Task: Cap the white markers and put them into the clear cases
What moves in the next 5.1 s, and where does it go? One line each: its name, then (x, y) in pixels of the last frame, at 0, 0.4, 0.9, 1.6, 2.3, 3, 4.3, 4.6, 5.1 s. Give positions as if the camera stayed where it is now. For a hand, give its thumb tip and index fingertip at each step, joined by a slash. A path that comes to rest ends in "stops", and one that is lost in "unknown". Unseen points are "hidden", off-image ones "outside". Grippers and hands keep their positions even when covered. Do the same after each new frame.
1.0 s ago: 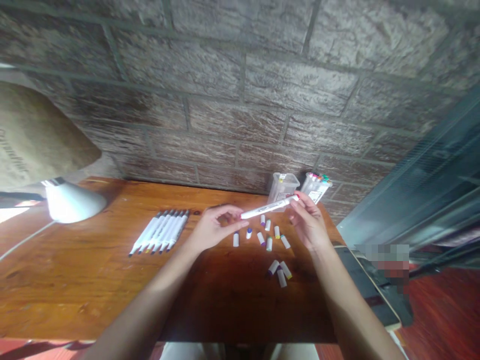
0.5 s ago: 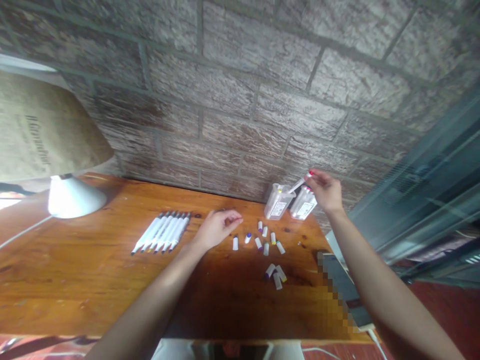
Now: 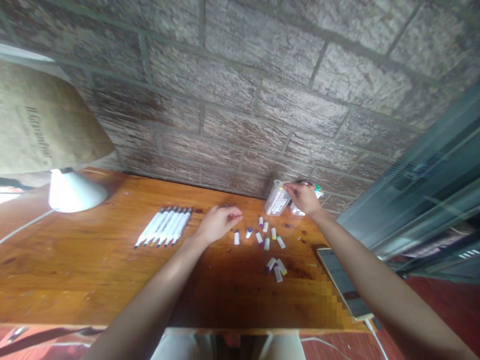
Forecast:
white marker with purple tips: (181, 226) (181, 226) hidden hidden (236, 213) (239, 217) (240, 212) (245, 217) (245, 218)
white cap with purple end: (259, 238) (259, 238) (259, 238) (259, 238) (261, 236) (254, 244) (249, 240) (250, 239) (249, 233)
left hand: (240, 218)/(241, 220) (238, 220)/(239, 221) (198, 215)/(189, 213) unknown
right hand: (286, 188)/(282, 188) (293, 186)/(290, 186) (290, 209)/(284, 216) (266, 221)/(263, 225) (262, 236)/(262, 238) (254, 248)/(250, 243) (248, 249)/(246, 245) (248, 245)/(245, 243) (247, 241)/(243, 235)

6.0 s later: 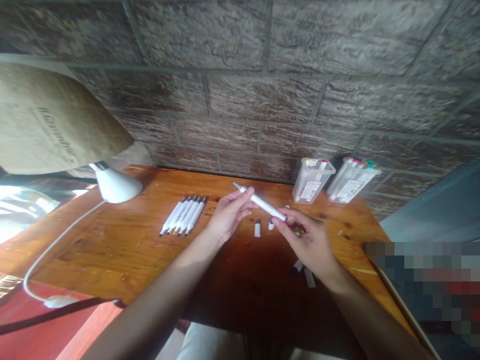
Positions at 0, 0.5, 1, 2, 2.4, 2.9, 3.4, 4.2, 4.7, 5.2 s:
white marker with purple tips: (259, 202) (260, 199) (257, 197) (260, 198) (259, 201) (258, 200) (253, 201) (263, 209) (270, 207) (274, 211)
white cap with purple end: (281, 216) (280, 213) (279, 212) (276, 211) (271, 212) (267, 217) (262, 217) (249, 228) hidden hidden
white cap with purple end: (288, 211) (288, 211) (288, 211) (288, 211) (288, 211) (288, 211) (288, 211) (299, 202) (307, 198) (303, 199)
left hand: (255, 190)/(254, 196) (257, 192)/(260, 193) (253, 188)/(256, 189) (257, 192)/(259, 193) (259, 192)/(259, 195) (257, 192)/(260, 189) (254, 188)/(250, 193) (272, 209)/(273, 206) (272, 210)/(274, 210) (275, 219)/(276, 210)
right hand: (277, 222)/(275, 214) (274, 221)/(275, 208) (277, 218)/(276, 210) (280, 216)/(273, 211) (275, 217)/(267, 218) (293, 206)/(286, 223) (294, 210)/(291, 203) (304, 199)/(297, 196) (315, 191)/(309, 196) (310, 194)/(304, 191)

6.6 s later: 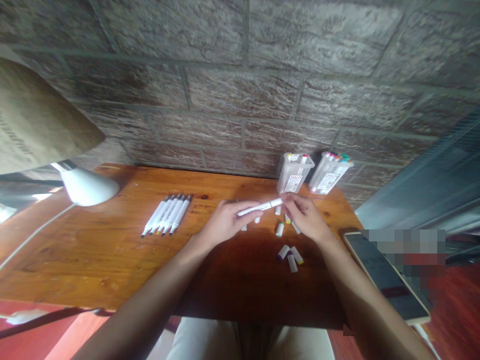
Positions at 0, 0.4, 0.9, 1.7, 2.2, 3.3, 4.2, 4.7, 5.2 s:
white marker with purple tips: (259, 207) (263, 215) (263, 217) (264, 200) (265, 192) (268, 189) (270, 186) (323, 142) (297, 160)
white cap with purple end: hidden hidden hidden (238, 207) (239, 196) (242, 189) (243, 187) hidden hidden
white cap with purple end: (277, 202) (283, 212) (285, 205) (288, 193) (290, 188) (297, 185) (299, 183) (350, 128) (303, 141)
left hand: (260, 216)/(263, 207) (264, 224)/(266, 216) (264, 226)/(267, 218) (254, 208)/(256, 203) (253, 202)/(251, 192) (241, 190)/(246, 183) (236, 185)/(240, 186) stops

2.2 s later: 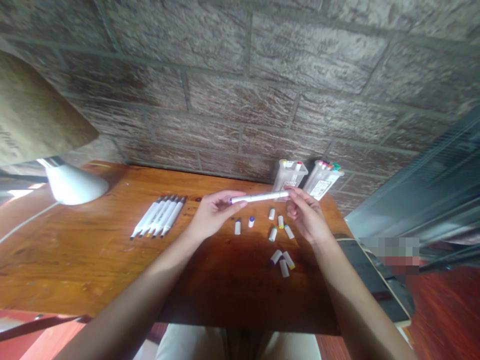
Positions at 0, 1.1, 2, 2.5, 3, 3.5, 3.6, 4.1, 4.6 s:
white marker with purple tips: (259, 197) (263, 194) (265, 191) (317, 152) (291, 167) (284, 177) stops
white cap with purple end: (235, 200) (237, 193) (238, 191) hidden hidden hidden hidden hidden hidden
white cap with purple end: (284, 194) (292, 191) (293, 189) (341, 140) (297, 149) (291, 157) (290, 159) (285, 167) (285, 167)
left hand: (247, 206)/(246, 196) (236, 194)/(242, 188) (232, 189)/(236, 191) (231, 188)/(235, 192) (231, 189)/(234, 193) (231, 189)/(235, 193) (231, 188)/(235, 194) (238, 201)/(240, 202) (213, 199)/(211, 198)
right hand: (291, 194)/(286, 189) (289, 199)/(289, 188) (295, 192)/(295, 186) (338, 140)/(341, 138) (296, 152)/(298, 148) (285, 164)/(283, 168) (286, 164)/(284, 167) (285, 188)/(284, 201) (284, 197)/(289, 215)

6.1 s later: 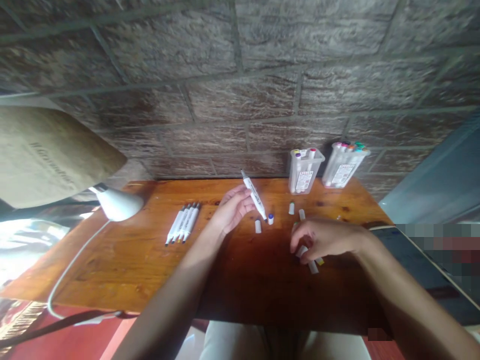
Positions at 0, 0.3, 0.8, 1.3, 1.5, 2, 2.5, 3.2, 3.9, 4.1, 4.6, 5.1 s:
white marker with dark tips: (254, 196) (252, 196) (256, 204) (257, 211) (257, 212) (262, 211) (259, 206) (264, 207) (270, 216) (270, 218) (267, 212) (261, 200)
white cap with purple end: (301, 252) (301, 252) (294, 253) (291, 251) (292, 250) (292, 251) (288, 243) (301, 195) (298, 203) (298, 201) (284, 226) (281, 236)
left hand: (252, 194)/(251, 192) (251, 192)/(252, 189) (254, 205)/(259, 196) (255, 218)/(260, 206) (255, 220)/(260, 207) (264, 215)/(266, 204) (262, 210)/(261, 199) (267, 210)/(267, 201) (273, 223)/(271, 212) (272, 227)/(273, 214) (270, 214)/(272, 201) (262, 199)/(263, 193)
right hand: (303, 262)/(294, 257) (300, 257)/(294, 256) (293, 259)/(285, 255) (290, 259)/(283, 255) (290, 257)/(284, 254) (290, 258)/(285, 252) (287, 248)/(283, 246) (297, 205)/(295, 194) (294, 213)/(292, 202) (294, 214)/(291, 203) (285, 235)/(279, 227) (286, 231)/(277, 219)

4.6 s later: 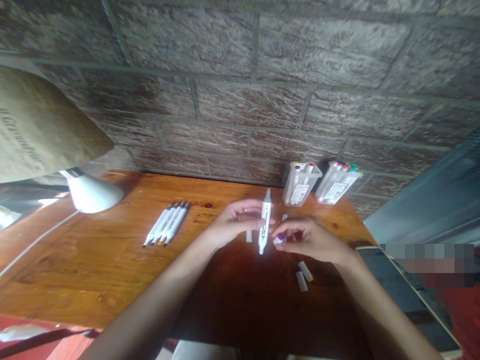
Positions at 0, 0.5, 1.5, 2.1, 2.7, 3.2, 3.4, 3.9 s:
white marker with dark tips: (265, 222) (259, 209) (292, 206) (313, 193) (310, 228) (298, 229) (308, 225) (320, 221)
white cap with purple end: (279, 239) (275, 249) stops
white cap with dark end: (249, 236) (249, 236) (249, 236) (246, 228) (261, 212) (263, 217) (259, 212) (257, 213)
left hand: (268, 224)/(270, 211) (261, 208)/(261, 201) (252, 212)/(237, 225) (253, 225)/(250, 227) (258, 205)/(261, 204) (265, 208)/(264, 210) (259, 203)/(259, 204) (260, 202)/(255, 205)
right hand: (279, 248)/(273, 239) (280, 244)/(272, 231) (290, 214)/(290, 206) (295, 209)/(302, 210) (282, 225)/(283, 219) (277, 228)/(273, 222) (282, 225)/(282, 227) (291, 216)/(290, 212)

